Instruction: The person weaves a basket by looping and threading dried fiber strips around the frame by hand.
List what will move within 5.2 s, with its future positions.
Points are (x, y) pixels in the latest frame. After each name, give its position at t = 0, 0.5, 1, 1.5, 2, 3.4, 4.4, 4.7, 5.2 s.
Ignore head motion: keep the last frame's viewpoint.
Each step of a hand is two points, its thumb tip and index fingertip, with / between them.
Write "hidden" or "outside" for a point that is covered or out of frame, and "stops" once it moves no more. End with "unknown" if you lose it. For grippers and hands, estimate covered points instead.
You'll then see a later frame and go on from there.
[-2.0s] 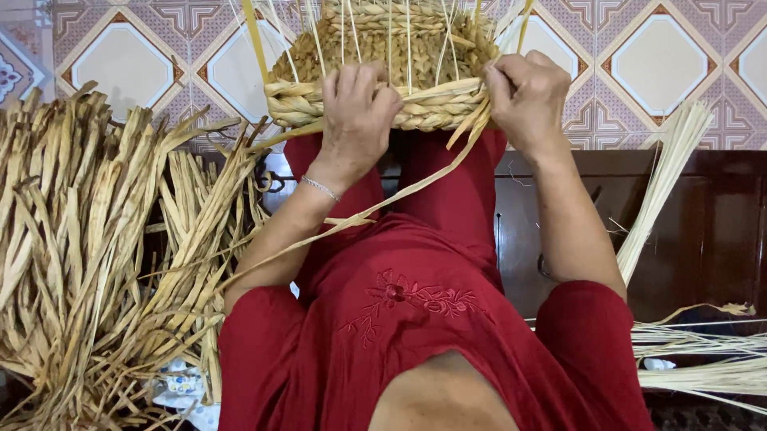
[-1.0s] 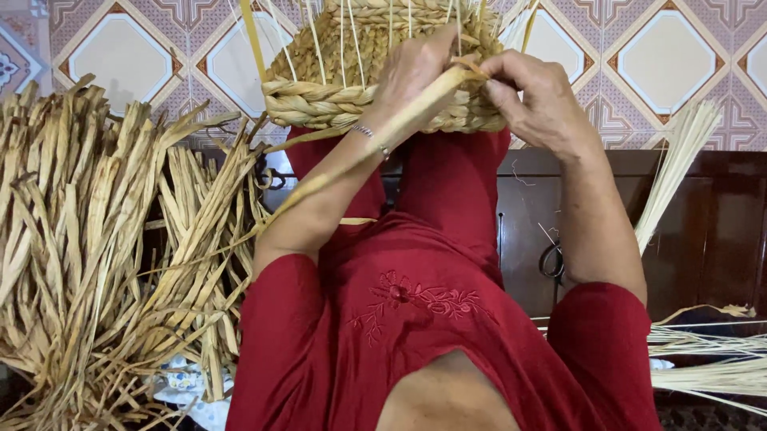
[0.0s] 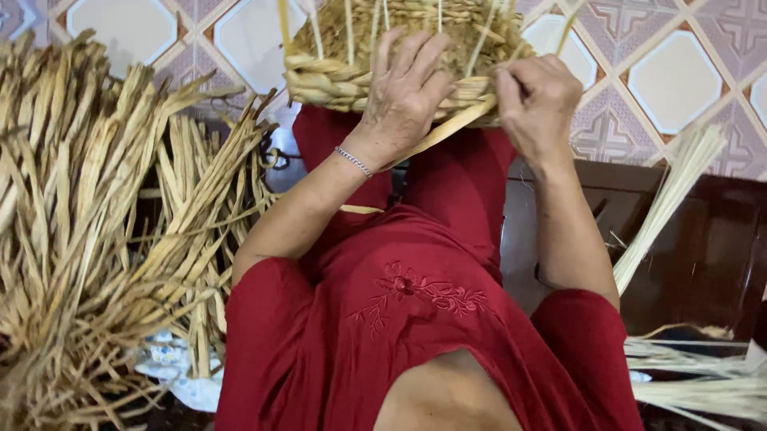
woven fiber basket: (401, 62) (425, 73) (431, 58) (420, 62) (410, 58) (422, 42) (434, 54) (430, 55) (418, 53)
dried fiber strip: (437, 134) (449, 146) (461, 137) (450, 136) (447, 130) (362, 121) (442, 105) (421, 111) (388, 120)
dried fiber strip: (378, 153) (407, 137) (417, 128) (401, 131) (408, 118) (350, 110) (315, 147) (334, 154) (362, 165)
long dried fiber strip: hidden hidden (245, 158) (245, 173) (272, 135) (313, 126) (323, 97) (348, 46) (372, 15)
right hand: (504, 70)/(498, 74) (534, 72)/(525, 64) (545, 63)/(543, 58) (542, 66)/(538, 59) (525, 61)/(526, 55) (514, 94)/(524, 90) (518, 62)/(504, 58) (494, 93)/(487, 74) (515, 68)/(511, 66)

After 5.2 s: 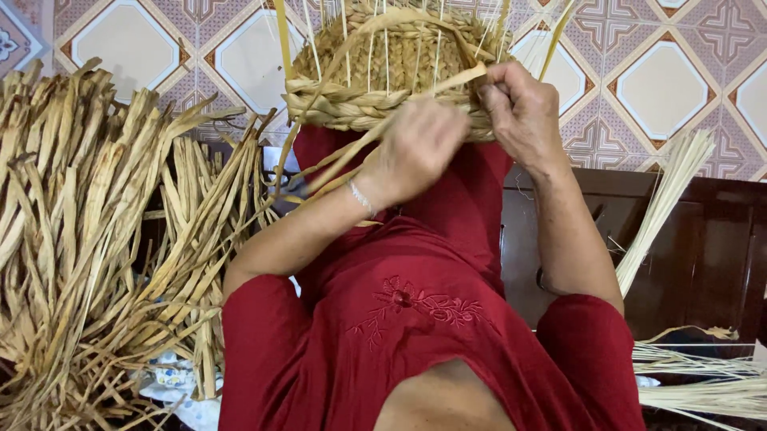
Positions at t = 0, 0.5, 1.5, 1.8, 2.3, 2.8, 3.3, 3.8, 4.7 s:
dried fiber strip: (372, 134) (354, 36) (340, 172) (386, 173) (400, 153) (372, 127) (343, 100) (351, 135) (390, 153)
dried fiber strip: (348, 177) (323, 162) (328, 160) (396, 87) (294, 119) (282, 118) (328, 51) (332, 85) (378, 142)
long dried fiber strip: (354, 38) (348, 41) (370, 183) (338, 78) (294, 97) (293, 96) (325, 109) (346, 140) (374, 99)
left hand: (458, 135)/(465, 119) (423, 68)/(441, 35) (432, 132)/(447, 96) (389, 90)/(385, 72) (392, 117)/(384, 100) (390, 88)/(391, 88) (421, 98)/(426, 79) (382, 91)/(409, 92) (370, 117)/(366, 99)
right hand: (488, 85)/(484, 83) (485, 91)/(481, 88) (462, 83)/(464, 76) (467, 94)/(457, 95) (462, 68)/(474, 49) (449, 109)/(443, 89) (461, 85)/(456, 84) (455, 77)/(449, 68) (445, 68)/(452, 67)

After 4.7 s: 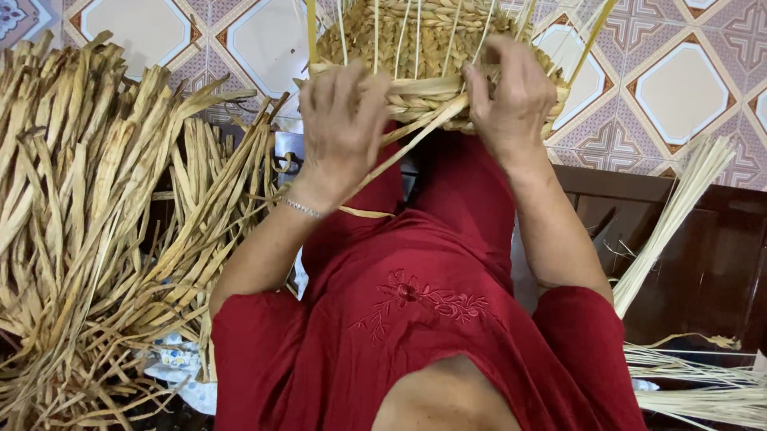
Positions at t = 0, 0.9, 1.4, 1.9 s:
dried fiber strip: (407, 146) (401, 143) (397, 141) (397, 132)
dried fiber strip: (395, 134) (282, 59) (345, 62) (376, 93)
long dried fiber strip: (395, 90) (442, 9) (473, 9) outside
left hand: (389, 108)/(387, 89) (435, 81)/(445, 63) (448, 60)/(443, 7) (434, 59)/(439, 56)
right hand: (471, 61)/(479, 60) (469, 61)/(479, 40) (458, 83)/(452, 84) (454, 36)/outside

